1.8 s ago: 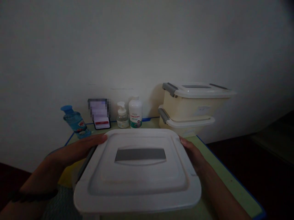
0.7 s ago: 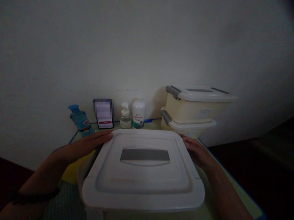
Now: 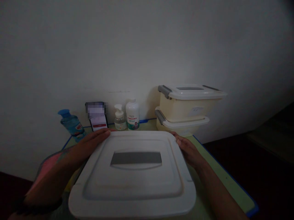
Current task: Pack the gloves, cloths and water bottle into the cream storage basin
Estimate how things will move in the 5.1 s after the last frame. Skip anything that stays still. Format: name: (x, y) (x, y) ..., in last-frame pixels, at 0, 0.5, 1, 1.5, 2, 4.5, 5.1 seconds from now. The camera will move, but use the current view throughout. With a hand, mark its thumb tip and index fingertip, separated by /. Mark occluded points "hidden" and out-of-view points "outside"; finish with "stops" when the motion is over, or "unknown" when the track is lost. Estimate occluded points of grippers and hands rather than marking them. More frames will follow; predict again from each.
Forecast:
white lidded storage box: (135, 172) (137, 169) (137, 169) (137, 172) (140, 172) (141, 161) (141, 162)
right hand: (178, 142)/(173, 146) (175, 137)/(167, 137) (177, 142)/(169, 135) (177, 132)/(167, 133) (172, 136)/(166, 131) (169, 136)/(162, 135) (164, 138)/(160, 134)

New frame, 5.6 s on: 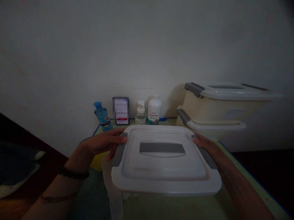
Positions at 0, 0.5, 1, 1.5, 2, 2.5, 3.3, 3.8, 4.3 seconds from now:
white lidded storage box: (164, 159) (162, 157) (164, 158) (163, 158) (163, 158) (173, 159) (201, 175) stops
cream storage basin: (223, 109) (223, 109) (223, 109) (223, 109) (223, 109) (223, 109) (223, 109) (227, 113) (226, 101)
white basin lid with grey handle: (227, 90) (227, 90) (227, 90) (227, 90) (227, 90) (227, 90) (227, 90) (229, 90) (230, 76)
left hand: (126, 141)/(136, 134) (126, 139)/(135, 133) (125, 146)/(137, 134) (126, 146)/(136, 135) (124, 150)/(138, 137) (131, 151)/(143, 134) (186, 132)/(174, 120) (217, 134)/(184, 108) (214, 114)/(190, 97)
right hand: (192, 138)/(185, 134) (192, 135)/(184, 134) (192, 138)/(184, 134) (193, 137)/(183, 133) (193, 138)/(183, 133) (204, 135)/(192, 132) (273, 130)/(260, 130) (260, 110)/(238, 110) (266, 105)/(242, 107)

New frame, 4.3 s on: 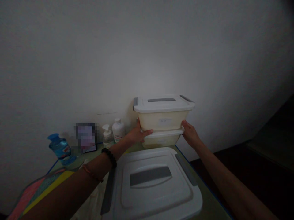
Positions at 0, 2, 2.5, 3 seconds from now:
white lidded storage box: (152, 185) (175, 209) (170, 170) (163, 150)
cream lidded storage box: (162, 137) (182, 167) (175, 140) (165, 127)
cream storage basin: (163, 119) (192, 122) (181, 107) (169, 99)
white basin lid with grey handle: (163, 102) (200, 91) (185, 86) (171, 83)
left hand: (155, 130)/(144, 118) outside/(130, 164) (160, 172)/(143, 138) (155, 146)/(143, 128)
right hand: (182, 120)/(176, 122) (217, 161)/(197, 151) (204, 137)/(189, 132) unknown

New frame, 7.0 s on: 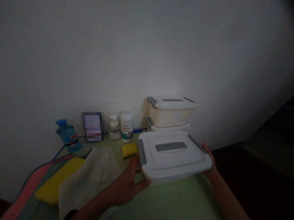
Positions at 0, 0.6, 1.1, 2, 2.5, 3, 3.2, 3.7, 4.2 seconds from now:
cream storage basin: (174, 169) (165, 173) (165, 173) (162, 171) (161, 171) (159, 170) (156, 173) (152, 174) (149, 175)
white basin lid with grey handle: (172, 151) (165, 150) (164, 149) (162, 153) (161, 154) (159, 154) (156, 158) (152, 160) (148, 161)
left hand: (148, 179)/(147, 153) (132, 148)/(131, 138) (130, 146)/(131, 137) (133, 152)/(134, 145) (131, 153)/(133, 147) (119, 158)/(125, 141) (116, 161)/(129, 148) (114, 153)/(125, 149) (119, 142)/(124, 138)
right hand: (201, 142)/(189, 144) (185, 138)/(180, 137) (186, 137)/(177, 132) (182, 142)/(177, 136) (183, 144)/(178, 147) (179, 143)/(174, 139) (177, 142)/(170, 139) (168, 137)/(162, 137) (173, 132)/(172, 131)

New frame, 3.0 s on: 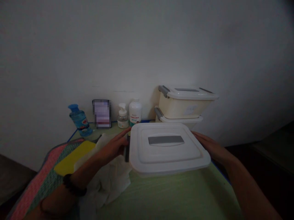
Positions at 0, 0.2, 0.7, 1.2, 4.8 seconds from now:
cream storage basin: (167, 160) (164, 162) (161, 163) (159, 164) hidden
white basin lid with grey handle: (167, 144) (164, 148) (160, 150) (158, 150) (207, 186)
left hand: (128, 144)/(133, 129) (125, 147)/(137, 136) (123, 139)/(133, 136) (128, 129)/(132, 126) (144, 137)/(144, 136)
right hand: (191, 135)/(184, 131) (188, 134)/(180, 130) (178, 128)/(171, 128) (185, 123)/(183, 123) unknown

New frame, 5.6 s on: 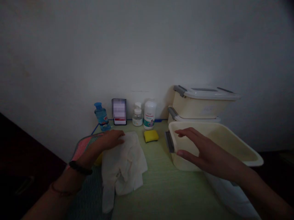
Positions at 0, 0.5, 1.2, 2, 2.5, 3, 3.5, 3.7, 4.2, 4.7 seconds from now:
white rubber gloves: (124, 165) (124, 165) (125, 165) (138, 161) (139, 159) (139, 159) (138, 159) (138, 159) (136, 160) (137, 181)
large yellow sponge: (98, 159) (98, 159) (99, 148) (103, 144) (116, 138) (125, 134) (125, 134) (125, 134) (125, 134) hidden
green textured cloth: (90, 193) (90, 193) (90, 193) (90, 193) (90, 193) (90, 193) (90, 193) (93, 179) (81, 170) (103, 142)
left hand: (124, 141)/(125, 138) (130, 141)/(130, 138) (110, 142)/(112, 136) (112, 137)/(107, 143) unknown
right hand: (177, 152)/(174, 136) (139, 169)/(134, 165) (146, 171)/(140, 165) (135, 167)/(133, 169) (133, 164)/(132, 166) (133, 164)/(132, 166) (132, 164)/(132, 166) (133, 164)/(132, 166) (132, 164)/(130, 158) (135, 144)/(134, 140)

